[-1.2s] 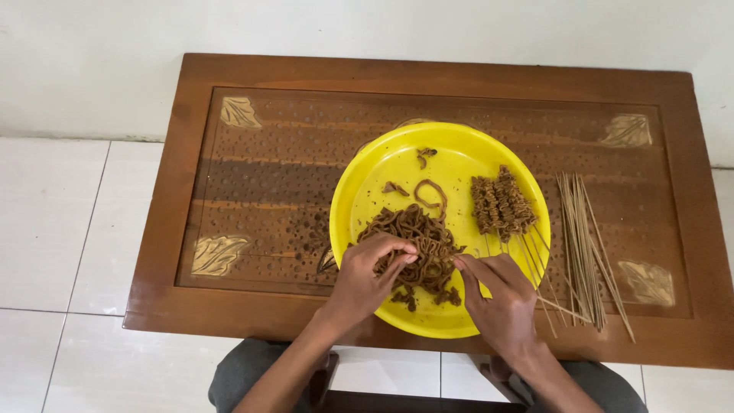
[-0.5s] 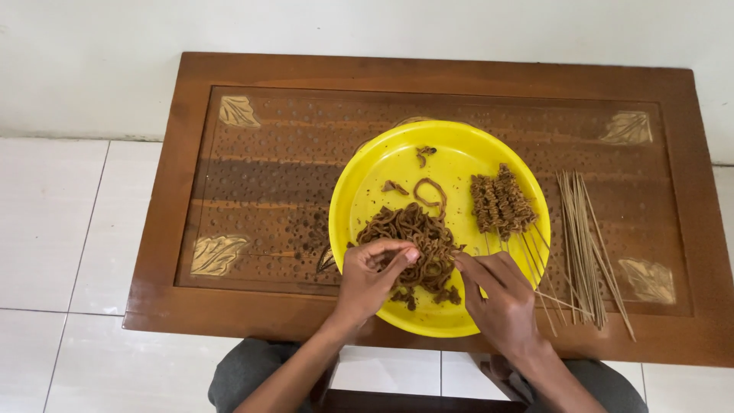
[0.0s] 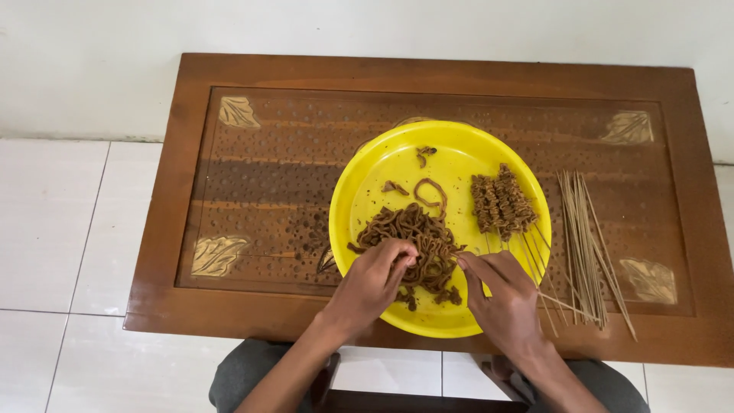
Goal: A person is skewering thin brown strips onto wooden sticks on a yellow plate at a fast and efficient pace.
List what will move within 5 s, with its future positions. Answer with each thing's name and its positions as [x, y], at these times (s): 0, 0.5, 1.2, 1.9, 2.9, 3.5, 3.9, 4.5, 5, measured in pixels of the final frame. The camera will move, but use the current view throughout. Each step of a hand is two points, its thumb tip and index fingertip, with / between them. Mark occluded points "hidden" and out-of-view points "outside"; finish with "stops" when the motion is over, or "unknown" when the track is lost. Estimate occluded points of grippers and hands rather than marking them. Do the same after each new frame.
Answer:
wooden skewer threaded with brown strip: [442, 255] [442, 256] [440, 259] [440, 276] [442, 259] [438, 253] [437, 255] [437, 270] [441, 279]
left hand: [412, 262]/[415, 257] [415, 264]/[414, 255] [405, 262]/[400, 254] [411, 274]/[412, 278] [414, 261]/[412, 257] [409, 257]/[412, 248] [405, 255]/[402, 252] [409, 265]/[403, 273] [412, 285]/[411, 285]
right hand: [465, 265]/[459, 258] [462, 267]/[455, 258] [461, 270]/[456, 260] [462, 284]/[453, 273] [469, 268]/[461, 262] [459, 266]/[455, 259] [462, 266]/[455, 261] [461, 276]/[454, 270] [469, 281]/[452, 272]

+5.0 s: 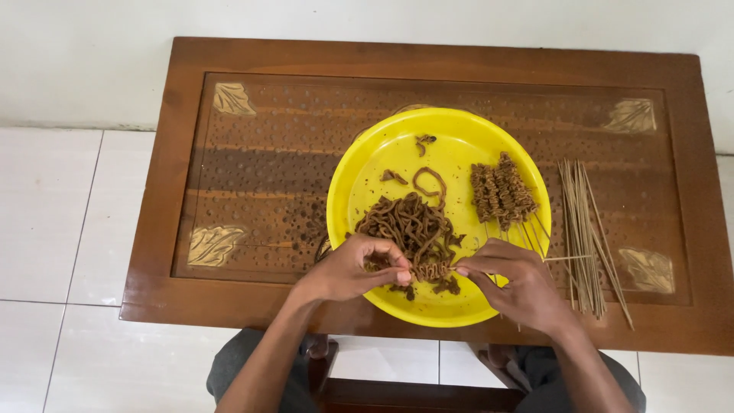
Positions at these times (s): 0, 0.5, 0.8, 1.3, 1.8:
left hand: [411, 277]/[410, 277] [408, 290]/[407, 277] [412, 283]/[413, 277] [413, 290]/[418, 288] [409, 243]/[399, 243]

